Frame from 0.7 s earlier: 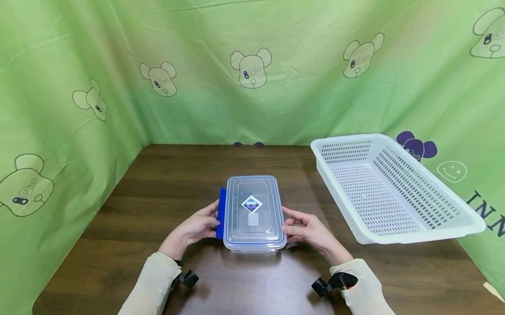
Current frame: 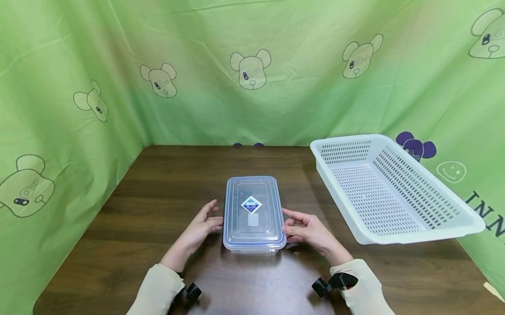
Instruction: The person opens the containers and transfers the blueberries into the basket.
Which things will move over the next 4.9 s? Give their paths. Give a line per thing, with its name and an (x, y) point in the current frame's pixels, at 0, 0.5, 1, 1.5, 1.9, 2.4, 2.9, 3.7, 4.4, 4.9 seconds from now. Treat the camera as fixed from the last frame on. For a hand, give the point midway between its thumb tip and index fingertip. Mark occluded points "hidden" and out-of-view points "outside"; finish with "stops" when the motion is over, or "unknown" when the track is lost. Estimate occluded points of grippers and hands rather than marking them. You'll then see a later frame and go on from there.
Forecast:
clear plastic lid with blue trim: (253, 211) (254, 210) (255, 208) (242, 206) (214, 204) (177, 216) (171, 229) stops
left hand: (233, 211) (241, 219) (241, 217) (227, 214) (200, 215) (162, 228) (160, 238) (163, 234) (206, 209) (238, 220)
right hand: (295, 221) (296, 223) (298, 221) (288, 220) (260, 219) (222, 235) (206, 253) (207, 252) (236, 213) (257, 187)

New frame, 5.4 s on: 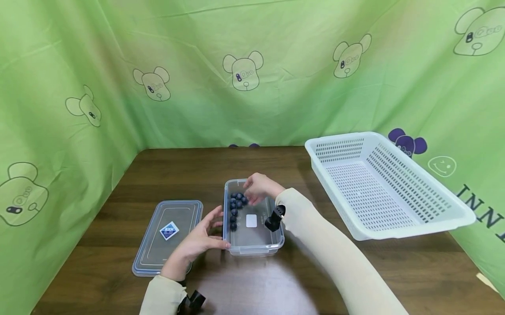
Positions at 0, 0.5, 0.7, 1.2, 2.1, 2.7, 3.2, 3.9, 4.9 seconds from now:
blueberry: (245, 200) (245, 200) (244, 200) (243, 201) (266, 169) (316, 151) (341, 161) (348, 190) (347, 189)
right hand: (258, 193) (256, 200) (256, 201) (256, 200) (280, 169) (328, 151) (355, 159) (361, 190) (358, 165)

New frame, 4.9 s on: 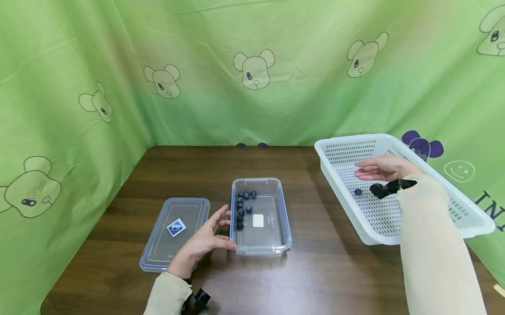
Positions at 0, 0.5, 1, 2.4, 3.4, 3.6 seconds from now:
blueberry: (249, 209) (249, 209) (249, 209) (248, 210) (251, 199) (256, 193)
right hand: (370, 167) (339, 152) (291, 168) (261, 211) (263, 199) (268, 192)

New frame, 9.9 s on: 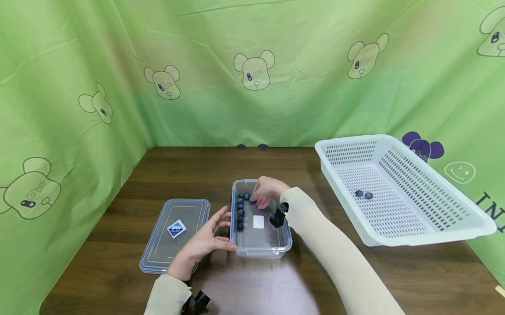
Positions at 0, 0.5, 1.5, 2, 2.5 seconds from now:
blueberry: (252, 199) (251, 205) (260, 188) (288, 172) (321, 164)
right hand: (265, 200) (262, 205) (272, 189) (300, 172) (329, 164)

